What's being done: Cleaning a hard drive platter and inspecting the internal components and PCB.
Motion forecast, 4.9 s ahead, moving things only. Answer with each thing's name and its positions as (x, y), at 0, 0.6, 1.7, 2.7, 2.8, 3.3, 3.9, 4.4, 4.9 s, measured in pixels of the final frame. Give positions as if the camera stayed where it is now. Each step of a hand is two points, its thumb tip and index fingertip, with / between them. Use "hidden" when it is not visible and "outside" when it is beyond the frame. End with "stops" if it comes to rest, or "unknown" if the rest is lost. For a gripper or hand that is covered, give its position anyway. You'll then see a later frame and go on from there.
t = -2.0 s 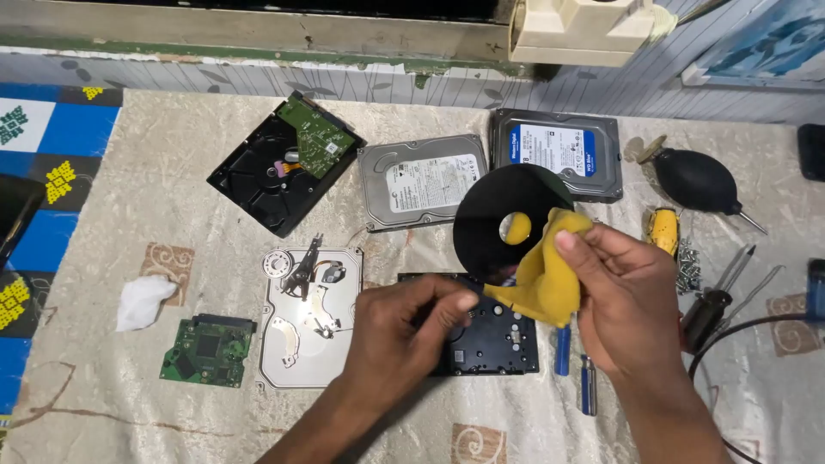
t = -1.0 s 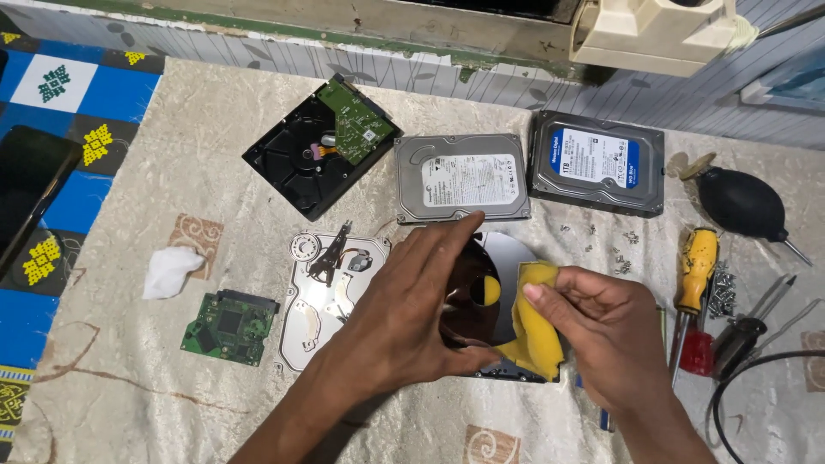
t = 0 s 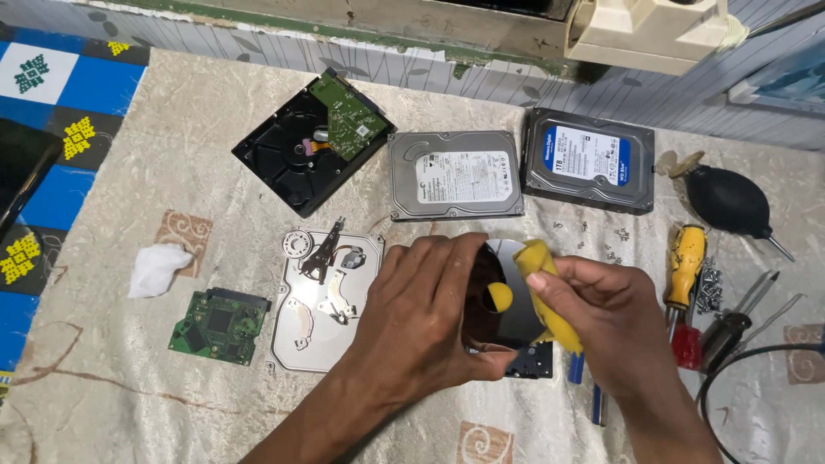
shiny hard drive platter: (496, 296) (474, 273) (502, 265) (478, 284) (481, 291) (489, 318) (497, 314) (484, 298) (489, 328)
yellow sponge cloth: (549, 296) (521, 317) (555, 297) (528, 308) (527, 310) (535, 315) (554, 313) (541, 325) (540, 341)
left hand: (516, 359)/(478, 236) (493, 317)/(459, 214) (520, 347)/(470, 206) (476, 343)/(468, 223) (465, 339)/(476, 230) (451, 340)/(505, 267) (457, 342)/(502, 257) (459, 338)/(480, 241) (456, 358)/(513, 281)
right hand: (526, 282)/(515, 270) (512, 290)/(525, 318) (551, 262)/(550, 256) (514, 287)/(516, 278) (512, 290)/(512, 276) (510, 298)/(510, 282) (530, 297)/(528, 293) (521, 309)/(523, 313) (515, 321)/(517, 321)

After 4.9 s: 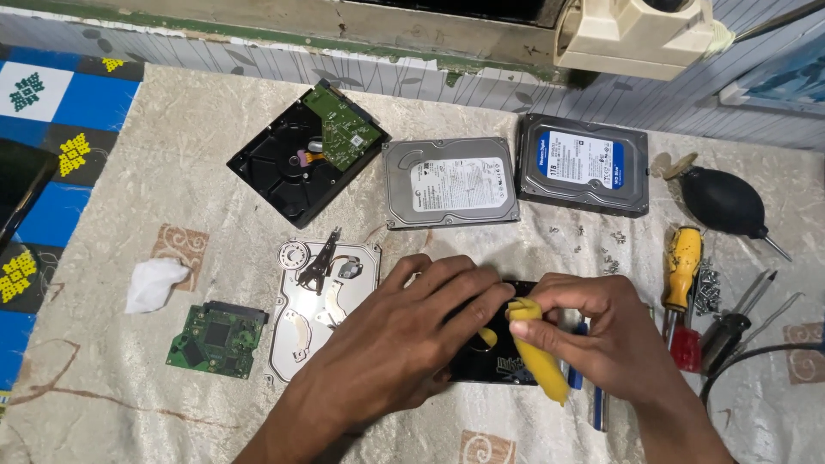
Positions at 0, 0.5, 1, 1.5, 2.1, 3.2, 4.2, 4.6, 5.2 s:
shiny hard drive platter: (486, 338) (481, 275) (472, 285) (473, 302) (487, 301) (474, 303) (464, 291) (451, 281) (507, 318)
yellow sponge cloth: (538, 349) (521, 315) (505, 328) (511, 337) (536, 335) (518, 332) (589, 246) (722, 282) (785, 333)
left hand: (454, 368)/(508, 290) (488, 343)/(449, 216) (471, 334)/(450, 225) (447, 340)/(469, 244) (496, 359)/(479, 234) (457, 349)/(474, 243) (466, 350)/(455, 232) (449, 334)/(436, 221) (523, 350)/(487, 258)
right hand: (512, 330)/(514, 329) (522, 283)/(517, 267) (511, 295)/(512, 293) (509, 308)/(521, 323) (528, 299)/(525, 290) (514, 300)/(512, 307) (588, 252)/(594, 236) (765, 282)/(782, 263) (761, 334)/(777, 337)

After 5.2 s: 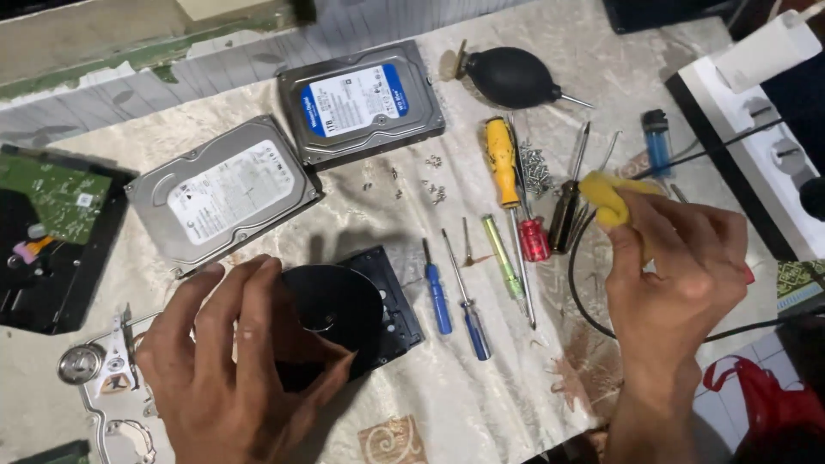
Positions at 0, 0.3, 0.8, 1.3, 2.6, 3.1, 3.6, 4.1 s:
shiny hard drive platter: (320, 320) (335, 314) (308, 335) outside (81, 385) (222, 323) (217, 323) (212, 328)
yellow sponge cloth: (611, 197) (633, 179) (614, 179) hidden (595, 213) stops
white tissue wad: outside outside outside outside (137, 372) (275, 259) (282, 310) (268, 291)
left hand: (350, 346)/(270, 264) (367, 337)/(289, 259) (342, 355)/(263, 281) outside/(74, 444) (155, 407)/outside (294, 352)/(154, 269) (283, 346)/(148, 274) (288, 349)/(150, 277)
right hand: (607, 199)/(622, 196) (627, 187)/(635, 174) (593, 225)/(577, 194) (184, 327)/(82, 334) (177, 354)/(171, 348) (311, 254)/(286, 253) (317, 308)/(292, 298) (302, 289)/(283, 289)

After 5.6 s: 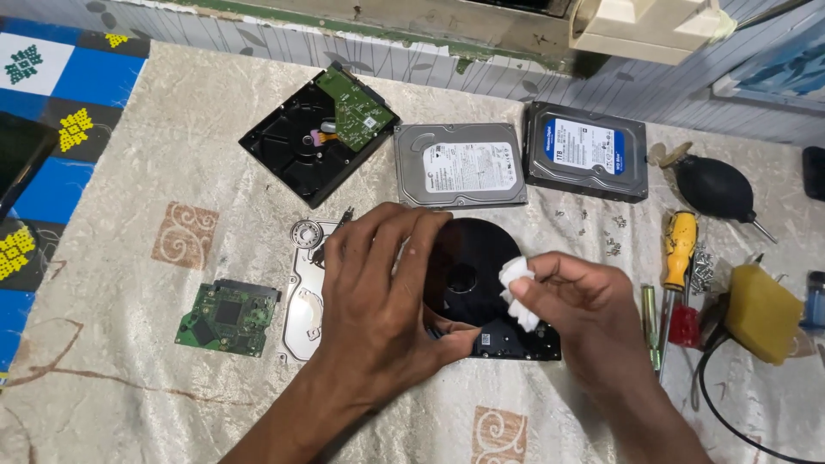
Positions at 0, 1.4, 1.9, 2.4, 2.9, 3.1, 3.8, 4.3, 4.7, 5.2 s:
shiny hard drive platter: (463, 276) (505, 249) (481, 271) (509, 310) (477, 283) (482, 293) (491, 298) (477, 282) (503, 315) (486, 269)
white tissue wad: (518, 290) (559, 247) (533, 267) (529, 270) (526, 293) (526, 279) (527, 281) (518, 307) (525, 287) (535, 266)
left hand: (503, 318)/(441, 217) (528, 334)/(453, 200) (524, 308)/(443, 211) (494, 349)/(505, 249) (474, 317)/(470, 220) (477, 335)/(479, 231) (490, 331)/(484, 237) (510, 316)/(460, 223) (468, 350)/(508, 255) (517, 316)/(447, 214)
right hand: (510, 286)/(512, 279) (552, 238)/(553, 231) (531, 259)/(528, 249) (518, 268)/(523, 262) (517, 293)/(528, 292) (517, 277)/(534, 280) (517, 286)/(516, 270) (509, 310)/(528, 307) (507, 289)/(523, 293) (532, 253)/(536, 268)

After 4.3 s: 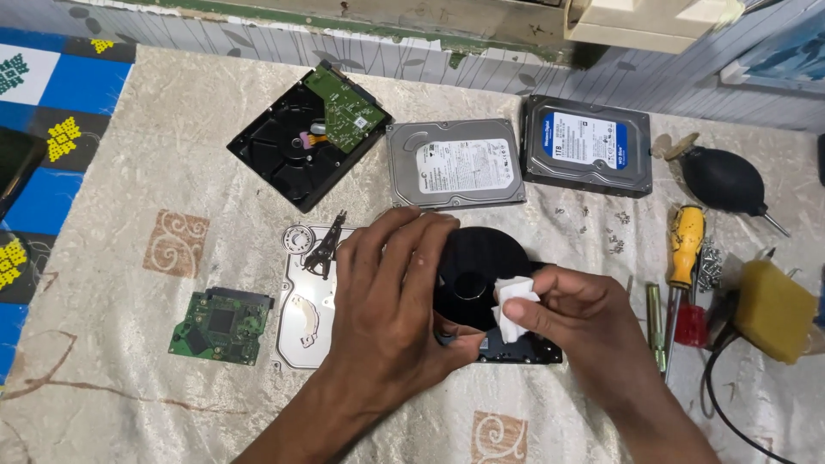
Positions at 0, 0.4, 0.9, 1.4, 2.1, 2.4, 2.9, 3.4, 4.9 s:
shiny hard drive platter: (470, 284) (498, 317) (480, 270) (489, 304) (477, 285) (487, 297) (498, 295) (489, 284) (492, 302)
white tissue wad: (516, 307) (520, 287) (531, 265) (526, 279) (525, 294) (535, 296) (549, 272) (539, 276) (545, 283)
left hand: (503, 321)/(449, 225) (464, 354)/(501, 256) (513, 317)/(435, 215) (484, 345)/(480, 243) (499, 316)/(452, 228) (472, 333)/(471, 238) (468, 315)/(476, 218) (519, 321)/(459, 228) (476, 331)/(478, 244)
right hand: (506, 310)/(526, 308) (503, 290)/(519, 294) (528, 252)/(533, 268) (510, 277)/(523, 277) (509, 298)/(503, 278) (512, 295)/(517, 285) (525, 280)/(524, 269) (532, 272)/(536, 252) (526, 283)/(527, 302)

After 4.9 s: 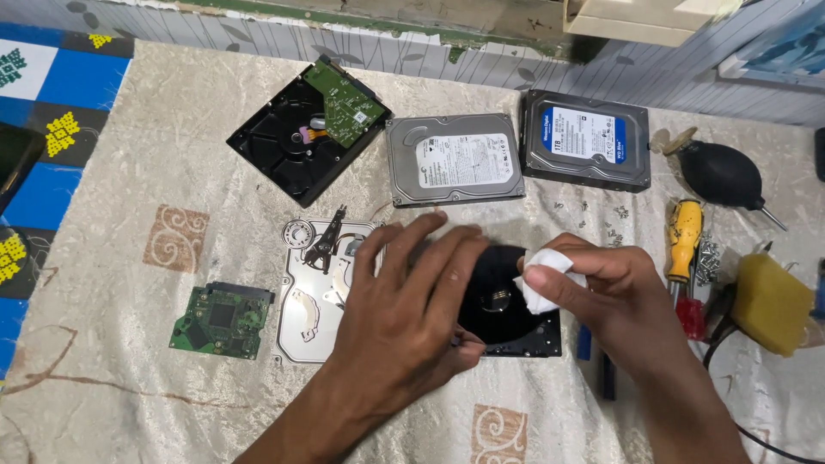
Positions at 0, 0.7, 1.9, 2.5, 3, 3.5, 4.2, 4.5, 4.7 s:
shiny hard drive platter: (494, 298) (481, 279) (474, 265) (460, 257) (442, 287) (455, 306) (477, 329) (476, 323) (467, 315)
white tissue wad: (547, 278) (530, 276) (515, 282) (527, 291) (537, 298) (448, 342) (445, 326) (450, 304) (509, 265)
left hand: (478, 326)/(480, 239) (500, 326)/(453, 226) (476, 294)/(466, 205) (471, 269)/(436, 195) (354, 305)/(483, 239) (382, 338)/(430, 346) (414, 355)/(490, 325) (422, 333)/(500, 303) (400, 335)/(497, 278)
right hand: (527, 278)/(528, 298) (513, 278)/(503, 264) (496, 284)/(500, 294) (506, 299)/(516, 295) (577, 308)/(541, 291) (467, 357)/(447, 345) (452, 377)/(444, 330) (463, 315)/(461, 298) (521, 254)/(525, 242)

